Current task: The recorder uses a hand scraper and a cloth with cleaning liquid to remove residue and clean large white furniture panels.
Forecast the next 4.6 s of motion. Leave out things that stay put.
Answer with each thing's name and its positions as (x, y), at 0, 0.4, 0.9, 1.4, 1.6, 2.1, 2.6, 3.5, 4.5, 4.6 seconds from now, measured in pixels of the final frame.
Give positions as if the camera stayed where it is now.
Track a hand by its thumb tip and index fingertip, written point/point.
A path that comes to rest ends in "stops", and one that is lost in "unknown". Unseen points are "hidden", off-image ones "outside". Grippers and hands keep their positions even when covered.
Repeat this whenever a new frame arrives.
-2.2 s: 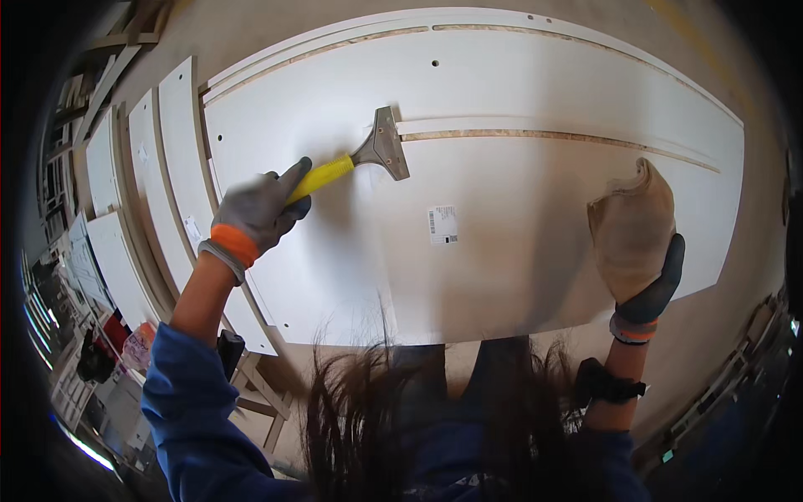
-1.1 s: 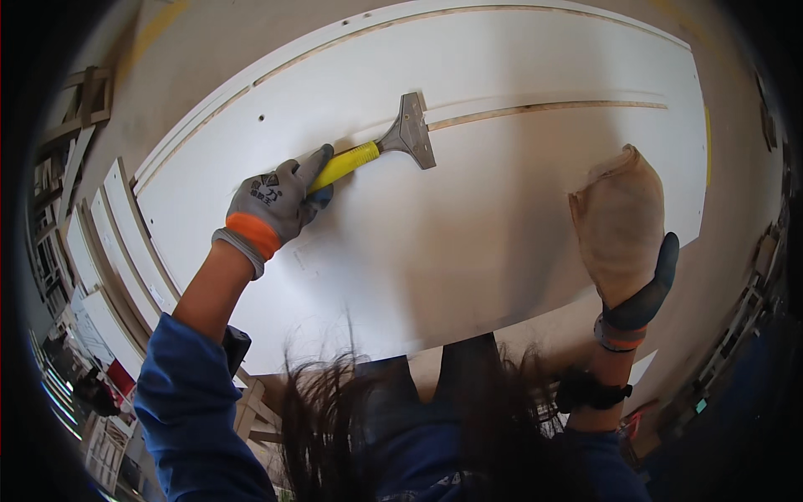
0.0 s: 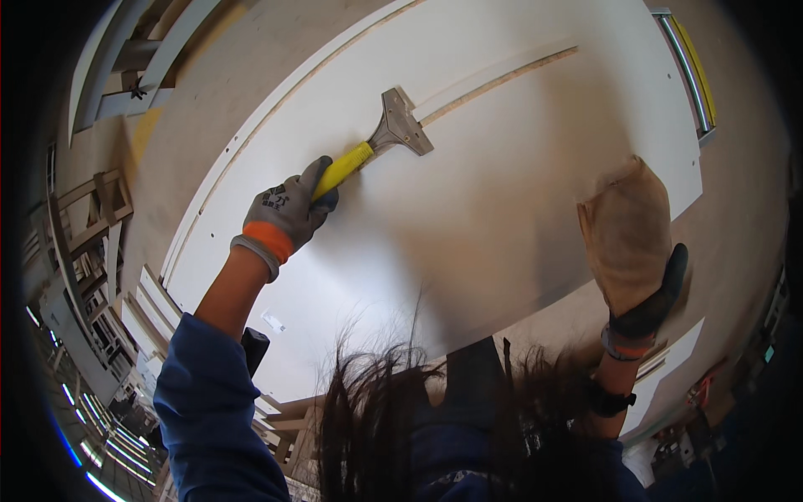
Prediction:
yellow-handled metal scraper: (364, 152) (379, 145) (435, 101) outside (227, 151) (246, 336) (234, 329) stops
beige cleaning cloth: (626, 233) (638, 238) (655, 250) (634, 249) (647, 139) (452, 95) (305, 202) (253, 251) (249, 278) (272, 300)
left hand: (317, 206)/(319, 164) (328, 196)/(337, 148) (392, 140)/(399, 99) (467, 34)/(427, 27) (246, 183)/(244, 187) (258, 344)/(259, 353) (266, 333)/(239, 330) (301, 335)/(263, 326) (301, 335)/(262, 328) (310, 336)/(276, 324)
right hand: (678, 251)/(650, 220) (685, 254)/(660, 222) (696, 276)/(681, 245) (677, 262)/(648, 233) (634, 138)/(628, 130) (438, 147)/(430, 95) (310, 242)/(289, 200) (263, 272)/(246, 250) (265, 308)/(243, 282) (289, 323)/(265, 304)

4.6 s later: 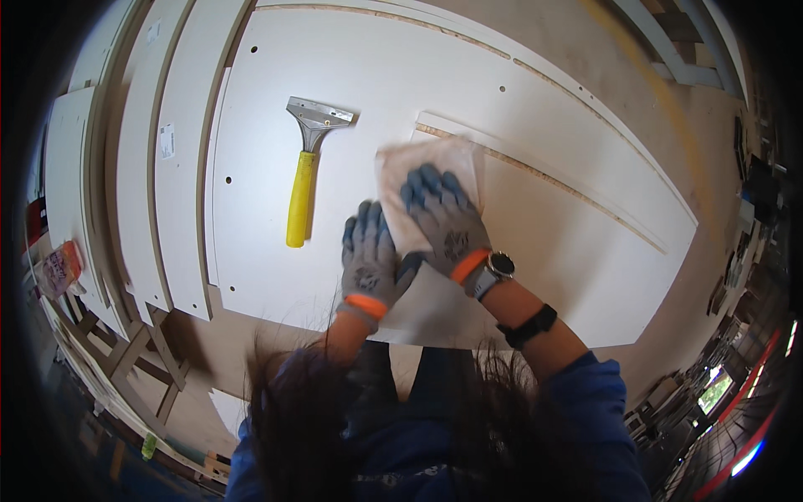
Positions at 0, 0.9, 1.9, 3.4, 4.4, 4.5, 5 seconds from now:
beige cleaning cloth: (429, 188) (366, 305) (421, 300) (483, 305) (588, 322) (605, 329) (654, 253)
left hand: (413, 259)/(387, 212) (394, 323)/(387, 323) (391, 367)/(395, 365) (337, 289)/(313, 275) (598, 288)/(617, 268) (598, 292)/(616, 270) (595, 296)/(613, 273)
right hand: (411, 228)/(410, 182) (371, 337)/(350, 317) (425, 328)/(404, 303) (450, 334)/(476, 304) (564, 340)/(583, 323) (585, 338)/(608, 326) (639, 258)/(655, 244)

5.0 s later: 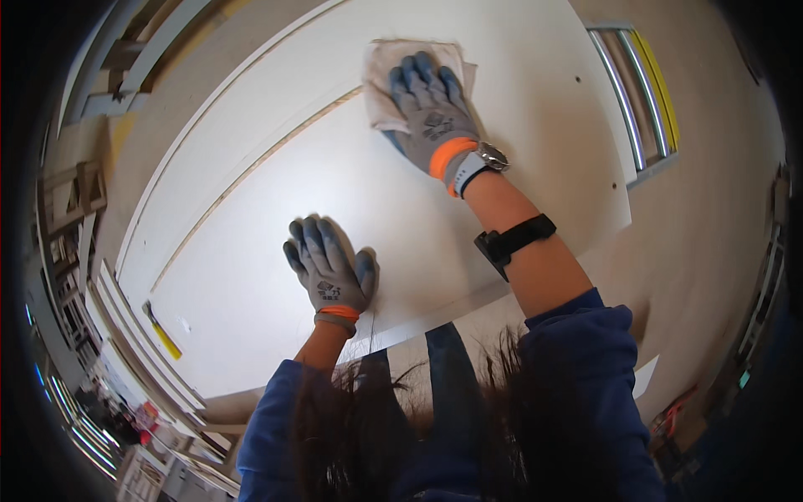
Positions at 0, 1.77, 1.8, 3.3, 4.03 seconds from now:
beige cleaning cloth: (417, 85) (373, 182) (371, 180) (174, 273) (258, 268)
left hand: (361, 252)/(318, 218) (221, 366)/(212, 368) (218, 364)/(210, 366) (216, 356)/(213, 352) (214, 358)/(212, 355)
right hand: (390, 127)/(399, 77) (326, 220)/(324, 185) (328, 200)/(334, 161) (192, 295)/(173, 279) (270, 310)/(256, 282)

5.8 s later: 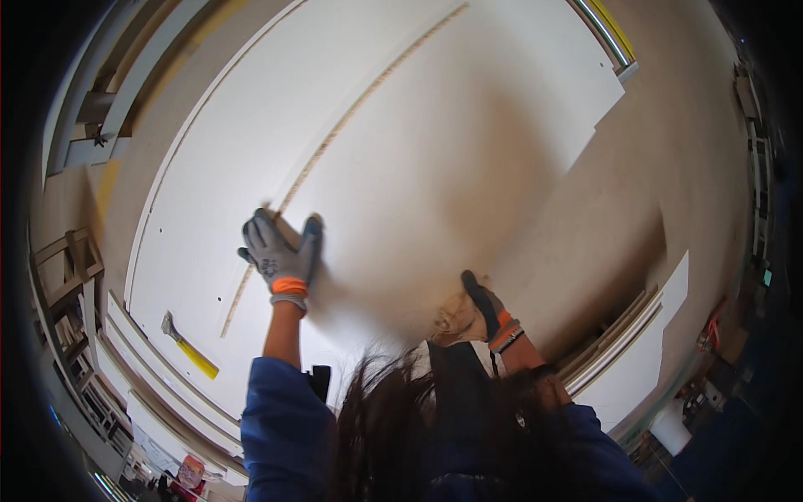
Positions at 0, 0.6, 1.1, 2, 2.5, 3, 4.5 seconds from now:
beige cleaning cloth: (459, 319) (460, 422) (529, 325) (443, 403) (458, 341) (473, 320) hidden
white grooved panel with label: (395, 226) (391, 215) (286, 89) (394, 249) (391, 259) (400, 266) (391, 478)
left hand: (313, 226)/(259, 213) (311, 387)/(297, 340) (114, 162)/(108, 165) (355, 373)/(336, 331) (403, 368)/(369, 341) (297, 301)/(246, 291) unknown
right hand: (462, 286)/(451, 282) (441, 404)/(392, 349) (532, 310)/(516, 287) (428, 416)/(435, 373) (454, 346)/(449, 324) (500, 284)/(461, 295) (522, 381)/(464, 394)

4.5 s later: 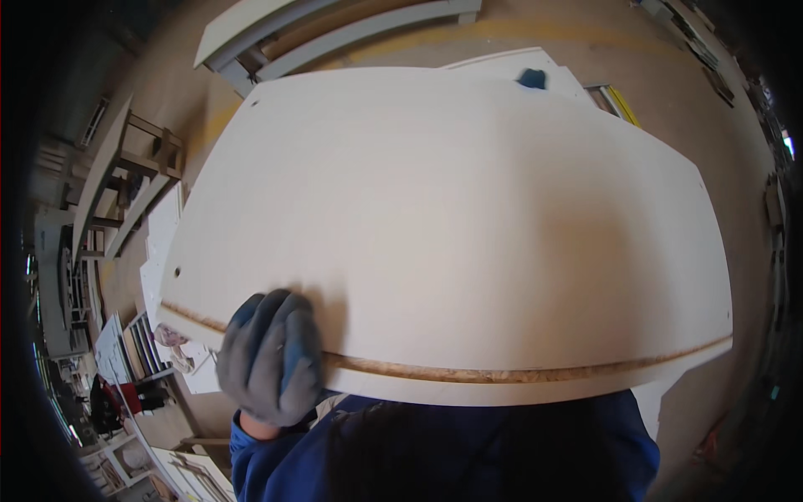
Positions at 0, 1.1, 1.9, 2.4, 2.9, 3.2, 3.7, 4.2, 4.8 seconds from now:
beige cleaning cloth: hidden hidden (440, 466) (459, 488) (479, 494) (464, 492) outside outside outside
white grooved panel with label: (458, 226) (564, 477) outside outside outside outside outside outside outside
left hand: (307, 334)/(304, 317) (638, 465)/(651, 461) outside outside (578, 501)/(589, 488) (566, 491)/(574, 477) (521, 494)/(518, 483) (508, 496)/(504, 486) (499, 490)/(497, 479)
right hand: (535, 267)/(493, 280) (525, 484)/(534, 460) (411, 486)/(446, 469) outside/(467, 493) outside/(478, 496) (464, 499)/(461, 495) outside outside outside

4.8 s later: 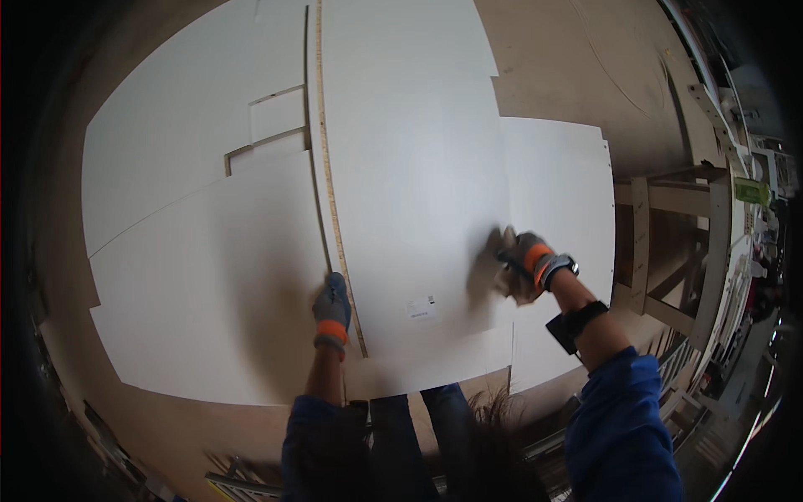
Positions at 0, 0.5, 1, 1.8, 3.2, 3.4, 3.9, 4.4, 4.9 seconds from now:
beige cleaning cloth: (512, 274) (492, 304) (497, 304) (504, 302) (508, 295) (508, 304) (504, 314) stops
white grooved panel with label: (412, 157) (408, 175) (421, 172) (423, 169) (439, 202) (437, 216) (433, 175) (426, 179) (432, 201)
left hand: (333, 276)/(340, 291) (347, 243)/(319, 249) (360, 238)/(324, 233) (361, 241)/(337, 241) (357, 280)/(345, 290) (358, 283)/(347, 295) (364, 294)/(351, 300) (364, 302)/(350, 303) (357, 296)/(346, 300)
right hand: (498, 253)/(513, 251) (488, 290)/(508, 284) (494, 292)/(510, 286) (503, 290)/(515, 283) (506, 280)/(515, 264) (506, 286)/(516, 276) (501, 297)/(512, 289) (501, 307)/(512, 296) (505, 297)/(512, 283)

